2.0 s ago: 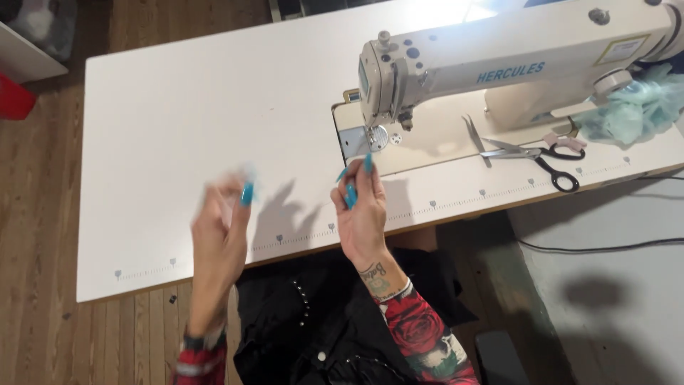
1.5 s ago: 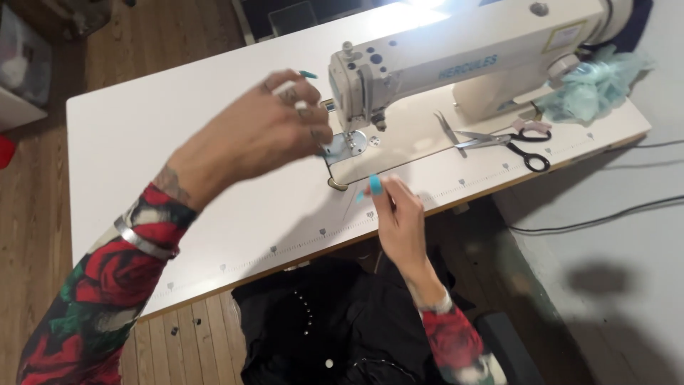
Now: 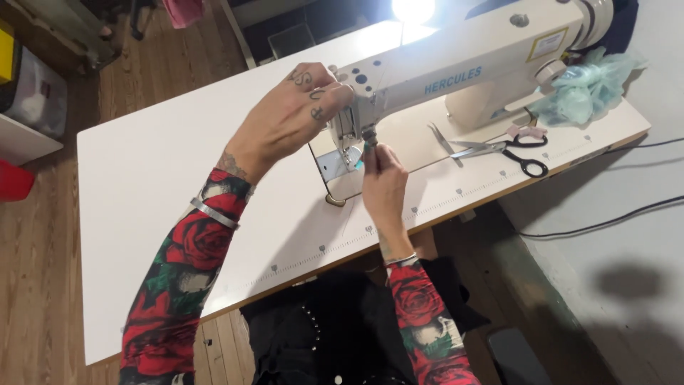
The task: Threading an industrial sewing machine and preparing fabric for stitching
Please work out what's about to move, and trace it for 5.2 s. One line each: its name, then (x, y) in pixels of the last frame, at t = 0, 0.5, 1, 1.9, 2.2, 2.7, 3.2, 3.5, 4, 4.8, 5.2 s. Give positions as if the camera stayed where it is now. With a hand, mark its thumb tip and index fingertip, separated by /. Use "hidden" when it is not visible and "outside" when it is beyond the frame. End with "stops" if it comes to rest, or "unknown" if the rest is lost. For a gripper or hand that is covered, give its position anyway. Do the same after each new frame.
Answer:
thin white sewing thread: (361, 139) (353, 138) (357, 146) (363, 134) (354, 157) (342, 196) (338, 172) (357, 155) (358, 154) (359, 146) (369, 144)
left hand: (335, 93)/(337, 102) (337, 147)/(333, 141) (343, 125)/(333, 121) (342, 114)/(351, 115) (344, 120)/(343, 106) (319, 180)/(326, 172) (309, 105)/(307, 120) (320, 152)/(333, 125) (333, 145)/(321, 141) (355, 123)/(343, 117) (358, 117)/(354, 120)
right hand: (369, 149)/(363, 161) (459, 183)/(439, 204) (356, 167)/(352, 183) (364, 154)/(357, 166) (354, 184)/(352, 204) (348, 233)/(361, 252) (343, 191)/(349, 211) (362, 165)/(364, 176) (360, 172)/(364, 179) (354, 164)/(354, 168) (364, 155)/(366, 164)

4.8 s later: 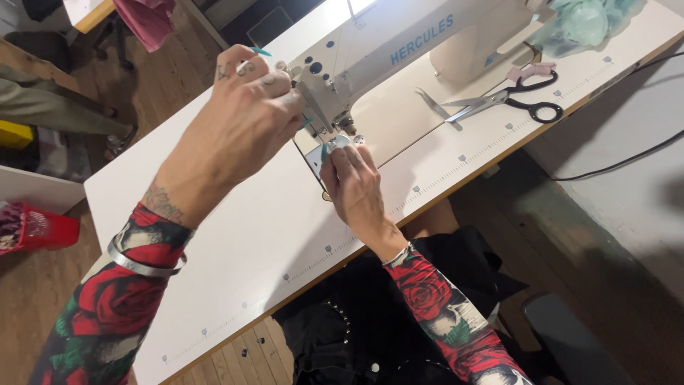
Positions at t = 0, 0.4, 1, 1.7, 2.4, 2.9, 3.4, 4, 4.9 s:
thin white sewing thread: (323, 139) (331, 135) (319, 141) (319, 136) (311, 138) (316, 157) (316, 139) (321, 139) (330, 139)
left hand: (306, 119)/(291, 115) (306, 111)/(303, 116) (294, 114)/(292, 124) (290, 103)/(293, 122) (294, 101)/(283, 114) (279, 126)/(271, 96) (282, 151)/(266, 155) (295, 116)/(281, 114) (298, 126)/(296, 124)
right hand: (327, 158)/(328, 161) (334, 146)/(338, 155) (323, 161)/(326, 164) (337, 156)/(335, 153) (324, 148)/(337, 166) (325, 176)/(330, 191) (329, 151)/(339, 171) (329, 148)/(341, 163) (360, 148)/(358, 152)

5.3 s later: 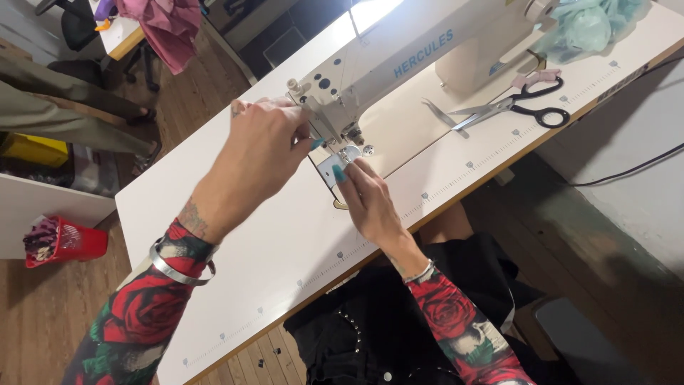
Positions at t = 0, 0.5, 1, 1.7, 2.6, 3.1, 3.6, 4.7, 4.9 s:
thin white sewing thread: (331, 156) (330, 146) (340, 145) (336, 152) (331, 177) (299, 213) (319, 181) (233, 103) (158, 130)
left hand: (305, 142)/(301, 142) (310, 139)/(304, 124) (314, 130)/(308, 128) (324, 129)/(325, 142) (311, 200)/(311, 195) (284, 238)/(294, 244) (275, 196)/(294, 186) (176, 92)/(191, 93) (64, 145)/(87, 147)
right hand: (339, 175)/(337, 190) (336, 155)/(346, 172) (350, 149)/(346, 165) (336, 157)/(337, 175) (426, 209)/(425, 173) (390, 205)/(383, 200) (323, 204)/(320, 218) (385, 210)/(379, 211) (392, 202)/(390, 211)

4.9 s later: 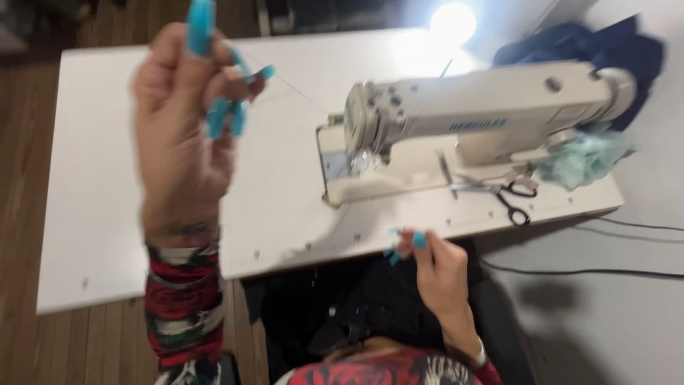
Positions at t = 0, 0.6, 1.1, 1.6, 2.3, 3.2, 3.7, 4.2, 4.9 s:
thin white sewing thread: (301, 94) (368, 183) (384, 162) (384, 169) (392, 157) (392, 156) (377, 139) (355, 132) (375, 110)
left hand: (208, 58)/(220, 67) (305, 223)/(345, 198) (364, 175)/(354, 167) (363, 148)/(364, 148) (390, 157)/(388, 158) (384, 153)/(386, 158) (354, 148)/(364, 148) (318, 132)/(330, 130) (362, 82)/(358, 103)
right hand: (416, 241)/(401, 243) (354, 213)/(339, 224) (457, 201)/(432, 211) (374, 187)/(374, 198) (382, 166)/(377, 188) (382, 167)/(381, 189) (373, 226)/(366, 200) (638, 279)/(622, 305) (438, 222)/(438, 217)

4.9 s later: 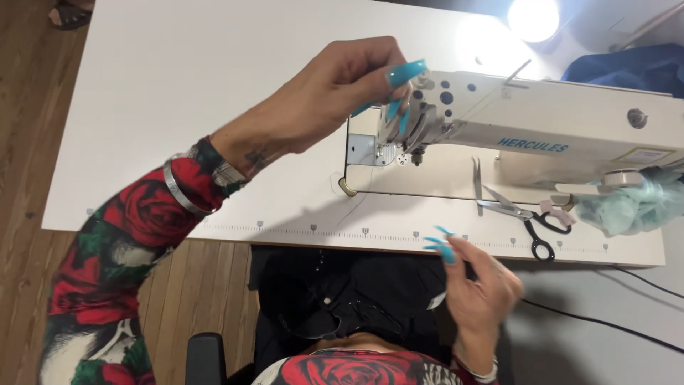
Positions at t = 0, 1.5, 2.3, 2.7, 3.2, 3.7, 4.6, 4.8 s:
thin white sewing thread: (411, 112) (383, 187) (410, 161) (412, 159) (399, 174) (378, 179) (328, 175) (347, 168)
left hand: (404, 76)/(394, 100) (170, 199)/(177, 176) (399, 141)/(395, 144) (390, 134)/(393, 141) (405, 144)/(409, 132) (364, 204)/(377, 201) (292, 183)/(312, 189) (319, 182)/(334, 188)
right hand: (450, 245)/(451, 239) (368, 220)/(341, 235) (400, 168)/(394, 170) (402, 169)/(397, 170) (381, 198)/(382, 209) (343, 267)/(346, 272) (365, 176)/(366, 177) (373, 151)/(373, 132)

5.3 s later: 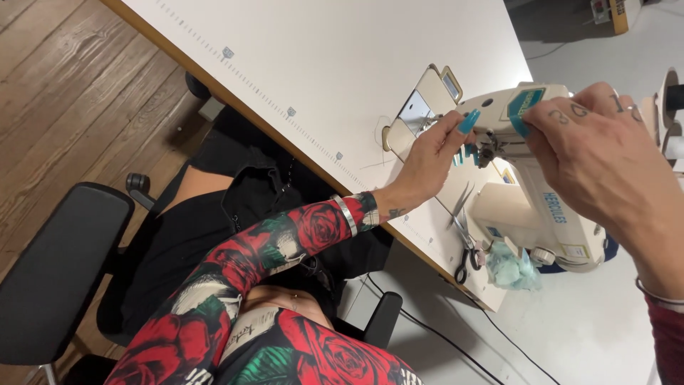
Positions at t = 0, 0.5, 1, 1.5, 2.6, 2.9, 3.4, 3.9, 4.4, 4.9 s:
thin white sewing thread: (494, 128) (492, 133) (492, 132) (471, 135) (445, 145) (427, 94) (500, 175) (530, 169) (533, 168) (555, 176)
left hand: (464, 124)/(469, 144) (459, 138)/(471, 142) (457, 142)/(472, 140) (449, 149)/(470, 128) (389, 170)/(393, 185) (308, 66)/(316, 32) (479, 198)/(464, 188) (490, 199)/(501, 200) (501, 227)/(503, 229) (549, 211)/(519, 187)
right hand: (527, 135)/(538, 129) (511, 127)/(520, 125) (513, 119)/(531, 132) (501, 141)/(510, 143) (535, 192)/(531, 177) (393, 257)/(393, 240) (487, 268)/(474, 274) (521, 248)/(483, 256) (566, 293)/(548, 298) (653, 327)/(537, 237)

